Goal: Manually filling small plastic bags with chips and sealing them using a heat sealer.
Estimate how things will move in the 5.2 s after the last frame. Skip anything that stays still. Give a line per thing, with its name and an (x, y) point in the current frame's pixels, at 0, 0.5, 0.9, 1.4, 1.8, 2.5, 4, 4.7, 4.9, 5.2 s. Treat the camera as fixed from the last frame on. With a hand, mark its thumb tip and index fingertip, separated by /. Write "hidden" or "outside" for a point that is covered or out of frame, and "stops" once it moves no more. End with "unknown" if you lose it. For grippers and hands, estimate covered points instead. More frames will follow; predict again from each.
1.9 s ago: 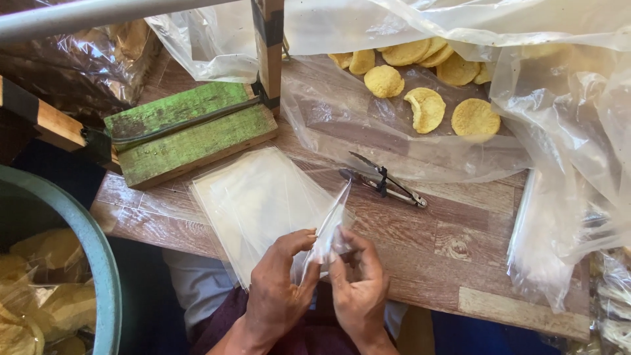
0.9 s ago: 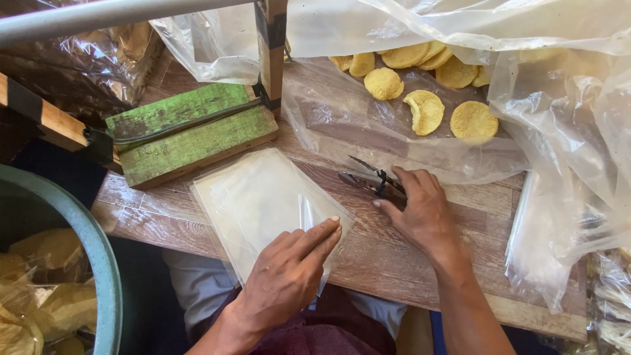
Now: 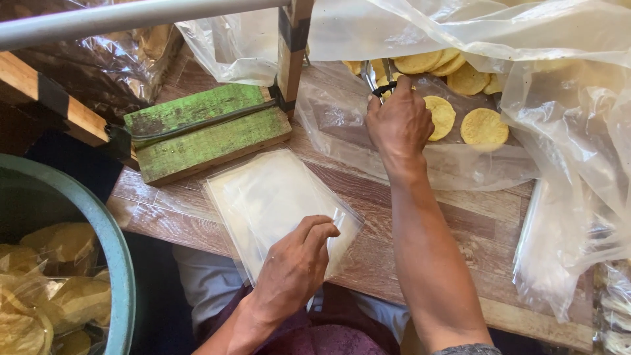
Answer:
small clear plastic bag: (311, 225) (309, 221) (311, 221) (311, 219) (322, 206) (325, 222) (329, 241) (330, 251) (333, 262) (332, 260)
metal tongs: (382, 87) (408, 91) (409, 109) (422, 280) (415, 290) (385, 282) (366, 274) (359, 280) (352, 285) (351, 282)
round yellow chip: (377, 69) (396, 63) (388, 78) (382, 226) (382, 235) (358, 228) (332, 232) (320, 240) (315, 243) (312, 243)
left hand: (322, 245)/(332, 231) (325, 243)/(326, 233) (344, 253)/(331, 226) (355, 243)/(343, 208) (362, 254)/(355, 204) (368, 279)/(359, 229) (322, 215)/(313, 168) (319, 238)/(319, 217) (319, 251)/(325, 224) (310, 249)/(315, 231)
right hand: (375, 100)/(394, 92) (407, 107)/(408, 106) (408, 126)/(411, 116) (432, 310)/(422, 277) (419, 322)/(419, 288) (389, 304)/(383, 281) (373, 294)/(366, 295) (365, 300)/(359, 286) (361, 301)/(354, 286) (359, 302)/(354, 289)

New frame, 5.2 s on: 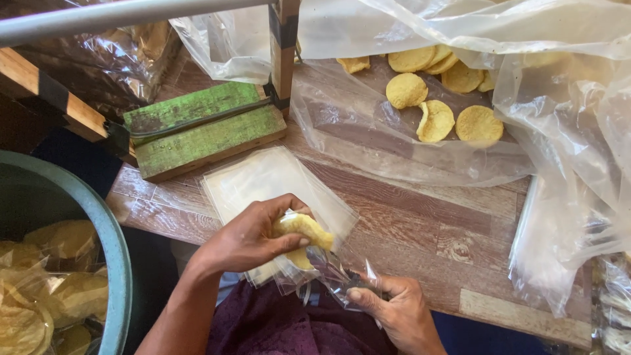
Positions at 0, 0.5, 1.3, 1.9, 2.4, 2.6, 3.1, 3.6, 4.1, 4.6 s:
small clear plastic bag: (325, 254) (290, 192) (306, 204) (306, 199) (308, 204) (310, 205) (300, 198) (299, 206) (296, 213) (294, 210)
metal tongs: (345, 276) (466, 184) (462, 134) (473, 136) (433, 92) (425, 78) (458, 134) (463, 233) (458, 223) (424, 229)
round yellow chip: (304, 237) (264, 198) (277, 210) (273, 210) (274, 214) (274, 215) (266, 209) (266, 213) stops
round yellow chip: (411, 58) (411, 58) (411, 58) (411, 58) (411, 58) (403, 57) (415, 84) (393, 197) (384, 192) (353, 203)
curled yellow chip: (435, 121) (435, 121) (423, 114) (395, 118) stops
left hand: (303, 243)/(308, 226) (251, 193)/(257, 179) (256, 203)/(269, 192) (248, 199)/(265, 192) (247, 203)/(263, 197) (247, 203)/(263, 196) (240, 200)/(257, 192) (241, 200)/(260, 196) (239, 202)/(256, 193) (239, 198)/(255, 188)
right hand: (354, 296)/(350, 284) (463, 202)/(474, 191) (467, 151)/(474, 151) (472, 154)/(483, 140) (440, 95)/(441, 110) (430, 86)/(431, 99) (458, 151)/(469, 134) (481, 239)/(490, 232) (482, 229)/(487, 225) (453, 236)/(448, 228)

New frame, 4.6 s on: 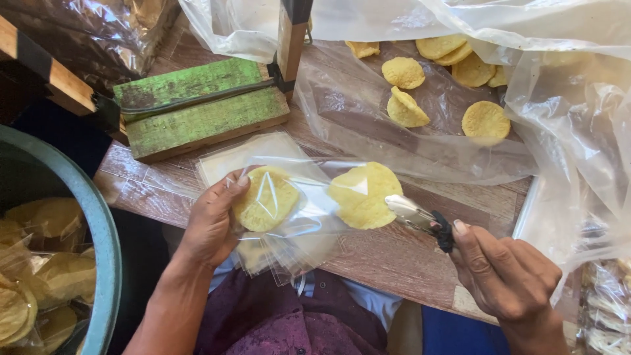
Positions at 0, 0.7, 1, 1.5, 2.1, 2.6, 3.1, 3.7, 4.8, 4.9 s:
small clear plastic bag: (299, 198) (318, 210) (311, 209) (289, 194) (305, 203) (294, 196) (286, 206) (285, 218) (293, 217) (298, 219)
metal tongs: (432, 225) (365, 231) (357, 231) (479, 145) (445, 95) (461, 115) (454, 246) (433, 254) (397, 248) (390, 246)
round yellow chip: (265, 198) (282, 206) (277, 206) (255, 193) (268, 204) (257, 199) (253, 199) (250, 204) (259, 208) (264, 209)
round yellow chip: (366, 195) (313, 204) (304, 205) (272, 188) (289, 200) (275, 194) (269, 195) (267, 202) (282, 208) (290, 210)
round yellow chip: (403, 72) (403, 72) (403, 72) (403, 72) (406, 64) (423, 79) (376, 227) (356, 242) (335, 241) (332, 242)
left hand: (243, 183)/(259, 173) (276, 194)/(289, 185) (284, 203)/(289, 184) (252, 190)/(260, 173) (260, 203)/(271, 176) (242, 197)/(264, 173) (234, 188)/(260, 170) (235, 192)/(258, 172) (248, 195)/(266, 174) (254, 197)/(272, 176)
right hand: (461, 234)/(457, 225) (390, 234)/(384, 230) (383, 230)/(374, 230) (489, 167)/(491, 158) (452, 96)/(450, 104) (468, 135)/(467, 129) (509, 265)/(479, 247) (501, 264)/(449, 259) (447, 249)/(415, 248) (441, 245)/(409, 243)

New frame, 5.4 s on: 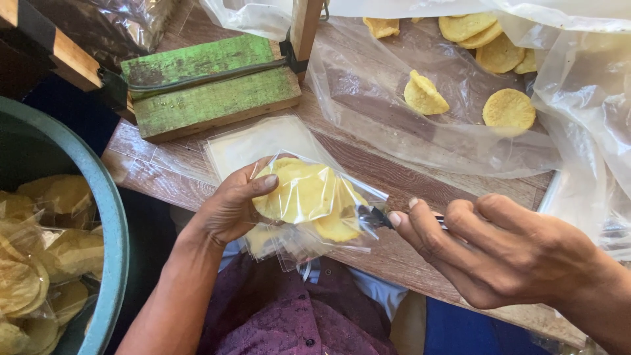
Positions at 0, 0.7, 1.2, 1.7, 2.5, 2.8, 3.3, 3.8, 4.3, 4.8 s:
small clear plastic bag: (317, 202) (313, 158) (315, 154) (346, 163) (355, 181) (353, 185) (349, 185) (339, 191) (341, 189) (347, 181)
metal tongs: (383, 218) (450, 163) (441, 164) stops
round yellow chip: (281, 190) (269, 171) (277, 168) (317, 187) (349, 199) (349, 204) (343, 206) (331, 214) (332, 211) (342, 190)
round yellow chip: (305, 192) (286, 167) (294, 168) (332, 182) (353, 192) (352, 198) (347, 200) (335, 208) (336, 205) (346, 184)
round yellow chip: (337, 211) (335, 157) (336, 145) (366, 155) (359, 177) (356, 181) (352, 183) (342, 180) (343, 181) (348, 173)
left hand: (273, 184)/(291, 160) (254, 181)/(275, 152) (271, 187)/(283, 150) (289, 211)/(305, 154) (361, 159)/(360, 147) (355, 160)/(341, 156) (329, 152)/(330, 139) (319, 145)/(314, 130) (309, 146)/(329, 139) (326, 165)/(330, 135)
right hand: (439, 218)/(404, 211) (454, 176)/(469, 152) (394, 188)/(400, 164) (423, 163)/(423, 159) (393, 165)/(395, 171) (399, 165)/(404, 164) (408, 166)/(410, 165) (399, 164)/(421, 156) (401, 167)/(392, 156) (388, 185)/(403, 160)

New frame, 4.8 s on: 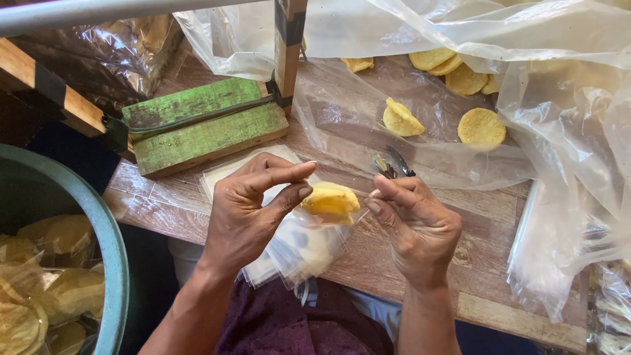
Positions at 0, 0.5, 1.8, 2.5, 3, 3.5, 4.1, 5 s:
small clear plastic bag: (330, 202) (331, 192) (196, 129) (180, 107) (176, 93) (176, 88) (175, 87) (183, 106)
round yellow chip: (326, 211) (327, 202) (200, 157) (190, 142) (186, 129) (188, 126) (187, 125) (194, 140)
round yellow chip: (329, 205) (330, 197) (200, 148) (189, 131) (184, 118) (186, 114) (184, 113) (192, 130)
round yellow chip: (330, 195) (330, 189) (192, 115) (171, 83) (163, 65) (163, 58) (161, 57) (170, 79)
left hand: (310, 189)/(311, 163) (302, 182)/(308, 163) (126, 100)/(135, 108) (81, 68)/(103, 73) (71, 48)/(94, 53) (71, 41)/(93, 45) (65, 36)/(89, 42) (78, 67)/(101, 68)
right hand: (369, 203)/(379, 180) (370, 195)/(378, 173) (250, 87)/(245, 83) (228, 48)/(228, 56) (217, 27)/(222, 37) (220, 21)/(223, 29) (219, 20)/(223, 25) (228, 41)/(229, 47)

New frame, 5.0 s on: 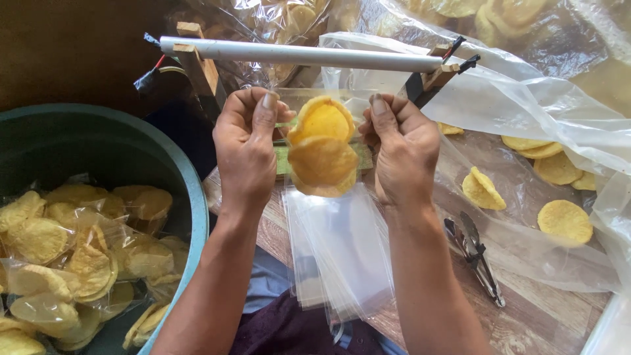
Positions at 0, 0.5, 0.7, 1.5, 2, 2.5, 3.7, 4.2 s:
small clear plastic bag: (323, 141) (344, 178) (354, 187) (356, 235) (365, 245) (364, 254) (346, 246) (348, 249)
round yellow chip: (321, 171) (340, 200) (343, 202) (342, 259) (358, 273) (360, 280) (346, 268) (349, 272)
round yellow chip: (323, 162) (342, 193) (347, 193) (347, 253) (361, 263) (362, 271) (350, 261) (353, 265)
round yellow chip: (322, 118) (344, 168) (353, 181) (358, 223) (372, 226) (368, 233) (349, 231) (350, 233)
left hand: (267, 96)/(277, 98) (314, 145)/(311, 144) (337, 170)/(332, 173) (329, 199)/(321, 201) (354, 227)/(342, 178) (371, 249)/(372, 220) (350, 251)/(349, 214) (353, 251)/(349, 219)
right hand: (378, 99)/(374, 103) (404, 156)/(400, 152) (417, 174)/(421, 157) (451, 221)/(441, 196) (397, 240)/(385, 217) (375, 247)/(375, 224) (402, 229)/(405, 218) (390, 236)/(397, 225)

